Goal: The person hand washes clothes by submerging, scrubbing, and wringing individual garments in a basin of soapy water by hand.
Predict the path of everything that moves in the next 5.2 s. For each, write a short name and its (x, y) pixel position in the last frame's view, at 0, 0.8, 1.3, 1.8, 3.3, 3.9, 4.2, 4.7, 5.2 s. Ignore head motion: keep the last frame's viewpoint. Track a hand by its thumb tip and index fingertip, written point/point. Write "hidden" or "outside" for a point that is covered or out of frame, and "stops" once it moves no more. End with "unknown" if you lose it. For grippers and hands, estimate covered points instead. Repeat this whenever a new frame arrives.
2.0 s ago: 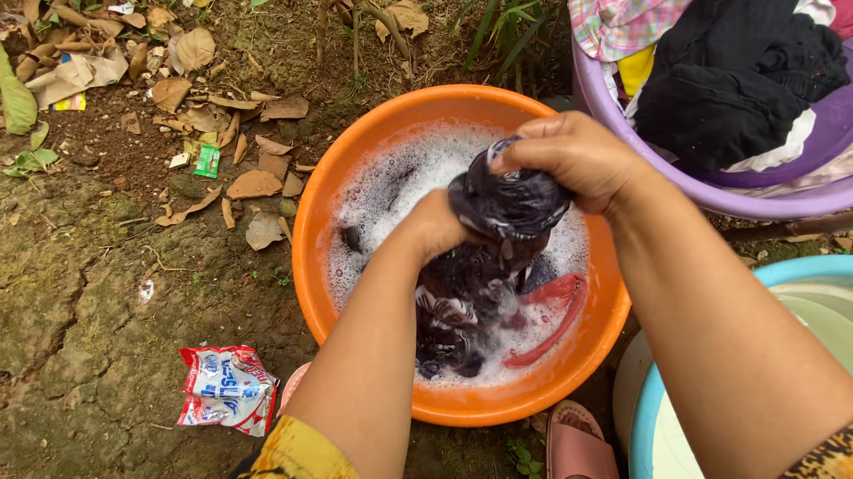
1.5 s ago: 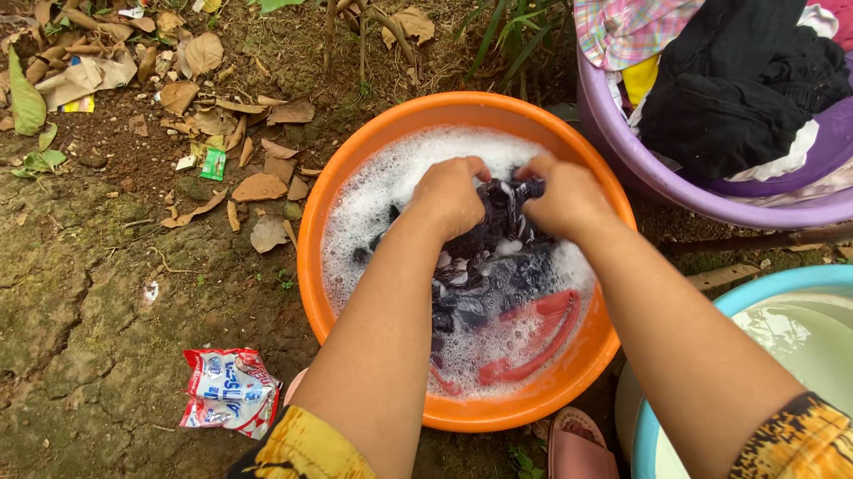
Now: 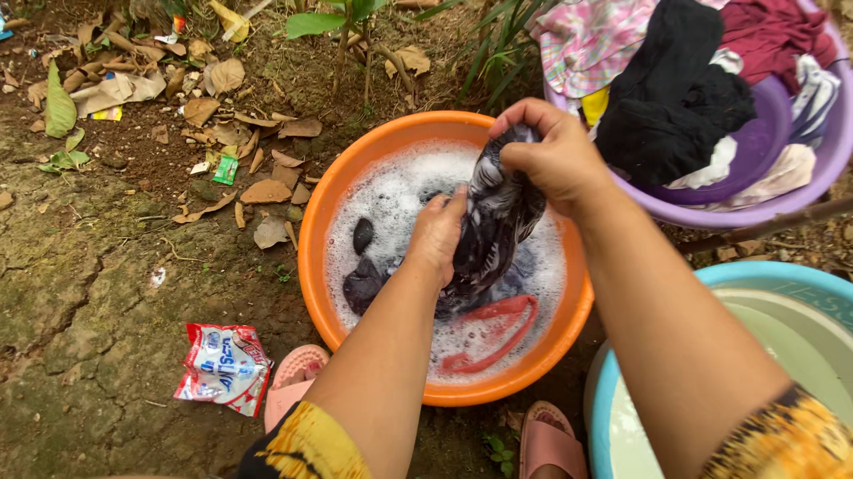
dark garment with white pattern: (496, 220) (475, 286) (472, 240) (459, 213) (480, 173) (488, 195) (459, 226) (455, 218) (453, 246)
left hand: (464, 181)/(464, 190) (468, 158)/(484, 180) (465, 135)/(476, 148) (465, 159)/(439, 176) (445, 128)/(476, 140) (476, 144)/(490, 150) (461, 131)/(468, 133) (453, 191)/(438, 189) (433, 271)/(438, 252)
right hand: (504, 165)/(497, 138) (463, 157)/(483, 173) (474, 126)/(482, 139) (504, 146)/(519, 154) (494, 112)/(484, 85) (504, 113)/(517, 126) (468, 118)/(474, 137) (494, 188)/(501, 171) (486, 288)/(476, 256)

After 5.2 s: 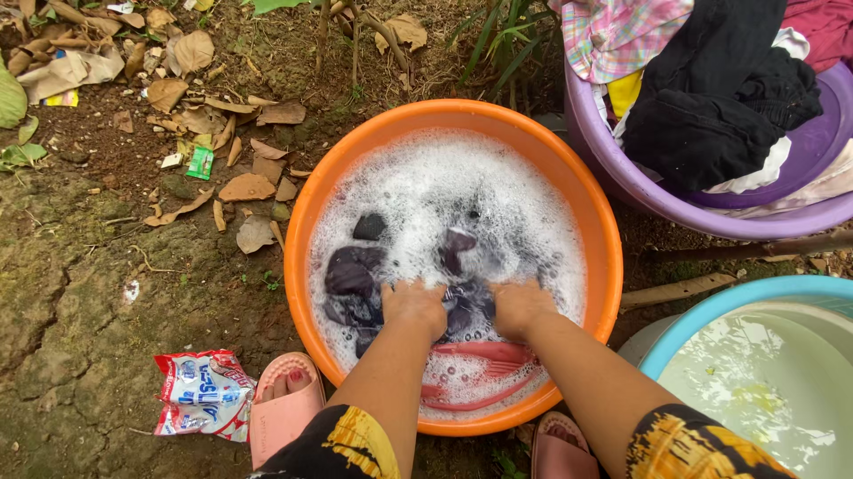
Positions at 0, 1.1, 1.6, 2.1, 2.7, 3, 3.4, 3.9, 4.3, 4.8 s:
dark garment with white pattern: (460, 277) (497, 246) (477, 234) (475, 208) (459, 246) (461, 241) (457, 194) (452, 219) (443, 202) (443, 202)
coral red garment: (480, 370) (480, 370) (480, 370) (480, 370) (480, 370) (480, 370) (480, 370) (480, 370) (480, 370) (475, 311)
left hand: (438, 309)/(443, 283) (472, 192)/(486, 197) (467, 171)/(473, 182) (473, 221)/(456, 192) (438, 328)/(443, 298) (483, 307)/(437, 247) (451, 209)/(422, 170) (441, 235)/(434, 218) (441, 352)/(445, 282) (455, 274)/(447, 276)
right hand: (498, 323)/(486, 285) (494, 137)/(515, 152) (487, 126)/(509, 137) (495, 221)/(506, 175) (509, 308)/(504, 289) (490, 224)/(480, 205) (481, 148)/(493, 141) (477, 269)/(475, 259) (477, 369)/(448, 309) (497, 241)/(494, 245)

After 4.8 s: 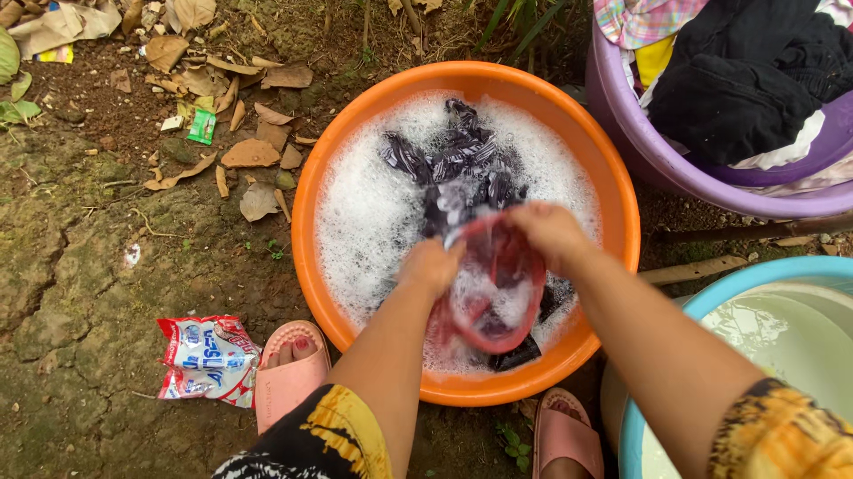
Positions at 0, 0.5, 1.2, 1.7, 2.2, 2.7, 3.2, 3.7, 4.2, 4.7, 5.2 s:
dark garment with white pattern: (453, 162) (453, 162) (453, 162) (453, 162) (476, 225) (497, 222) (495, 235) (470, 244) (478, 254) (475, 228) (465, 302)
coral red garment: (490, 279) (473, 259) (464, 266) (458, 327) (473, 345) stops
left hand: (462, 249)/(453, 251) (444, 113)/(471, 132) (451, 221)/(438, 188) (454, 287)/(443, 263) (441, 180)/(450, 214) (482, 155)/(502, 177) (513, 157)/(505, 180) (464, 225)/(453, 205) (469, 207)/(426, 229) (440, 149)/(460, 175) (454, 152)/(484, 169)
right hand: (506, 216)/(502, 220) (486, 148)/(485, 159) (482, 229)/(489, 185) (495, 296)/(494, 274) (498, 171)/(512, 174) (512, 129)/(519, 145) (526, 132)/(524, 165) (480, 254)/(485, 226) (498, 223)/(502, 220) (489, 164)/(500, 144) (439, 181)/(454, 199)

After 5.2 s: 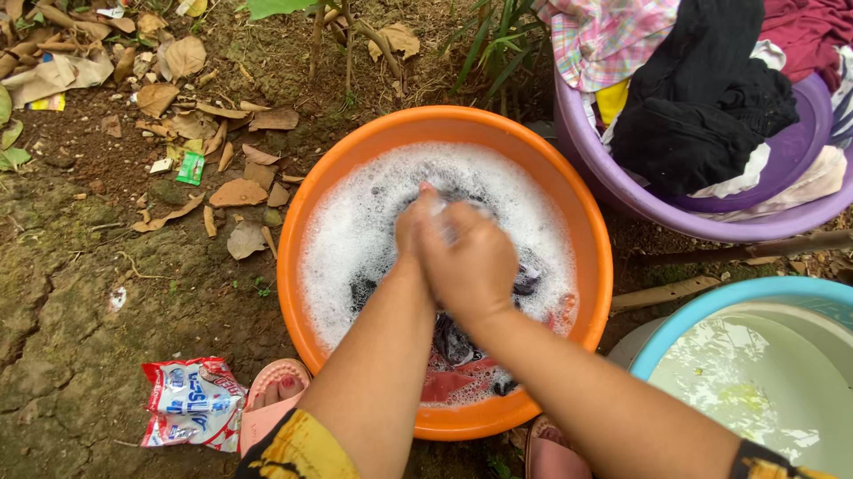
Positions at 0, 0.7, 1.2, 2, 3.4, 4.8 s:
dark garment with white pattern: (456, 326) (491, 282) (503, 296) (520, 282) stops
plain black garment: (700, 106) (700, 106) (700, 106) (681, 106) (658, 178) (512, 194)
left hand: (440, 183)/(468, 198) (504, 210)/(507, 225) (544, 253)/(518, 255) (713, 155)/(680, 140) (708, 154)/(640, 172) (517, 195)/(499, 157)
right hand: (424, 212)/(439, 227) (526, 186)/(533, 225) (546, 258)/(549, 260) (721, 151)/(748, 149) (766, 184)/(787, 160) (605, 149)/(567, 151)

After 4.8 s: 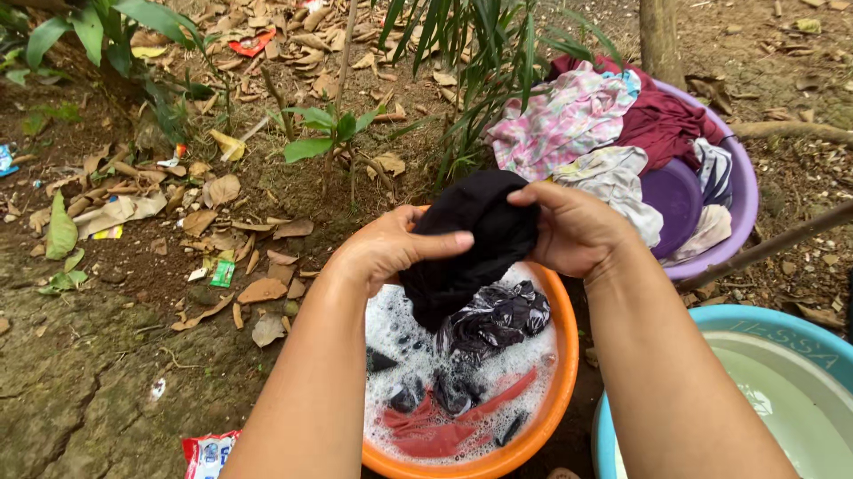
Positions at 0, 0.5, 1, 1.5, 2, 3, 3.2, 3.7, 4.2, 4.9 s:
plain black garment: (469, 242) (479, 246) (454, 243) (449, 251) (485, 263) (443, 269) (446, 268) (468, 265) (459, 271) (440, 272)
left hand: (461, 232)/(453, 216) (457, 216)/(467, 212) (435, 193)/(447, 185) (425, 228)/(417, 224) (480, 243)/(461, 228) (435, 216)/(415, 204) (455, 207)/(432, 208) (447, 203)/(445, 206) (434, 185)/(451, 191) (430, 195)/(426, 193)
right hand: (514, 203)/(494, 208) (499, 181)/(478, 190) (477, 196)/(504, 173) (523, 184)/(505, 193) (517, 171)/(508, 178) (491, 208)/(502, 213) (507, 180)/(504, 185) (503, 172)/(496, 177) (499, 174)/(514, 183) (487, 204)/(489, 206)

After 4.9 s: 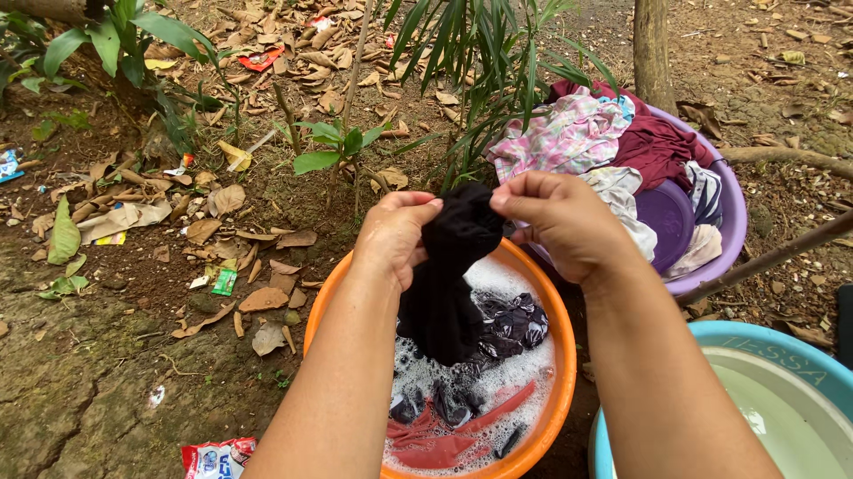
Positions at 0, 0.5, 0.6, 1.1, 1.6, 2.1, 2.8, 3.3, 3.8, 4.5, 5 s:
plain black garment: (448, 273) (441, 338) (441, 338) (444, 325) (449, 288) (451, 264) (453, 261) (458, 265) (454, 272) (459, 263) (467, 267)
left hand: (440, 198)/(437, 196) (480, 235)/(458, 243) (473, 252)/(456, 257) (453, 308)/(444, 306) (453, 322)/(449, 289) (476, 193)/(464, 206) (465, 213)/(449, 194) (451, 195)/(451, 182) (475, 201)/(470, 190) (471, 191)/(466, 187) (482, 209)/(481, 195)
right hand: (496, 207)/(497, 209) (502, 197)/(501, 200) (486, 220)/(486, 221) (462, 305)/(460, 302) (468, 254)/(470, 252) (496, 188)/(510, 185) (515, 193)/(505, 198) (499, 202)/(511, 204) (493, 203)/(494, 203) (504, 206)/(504, 201) (508, 196)/(518, 184)

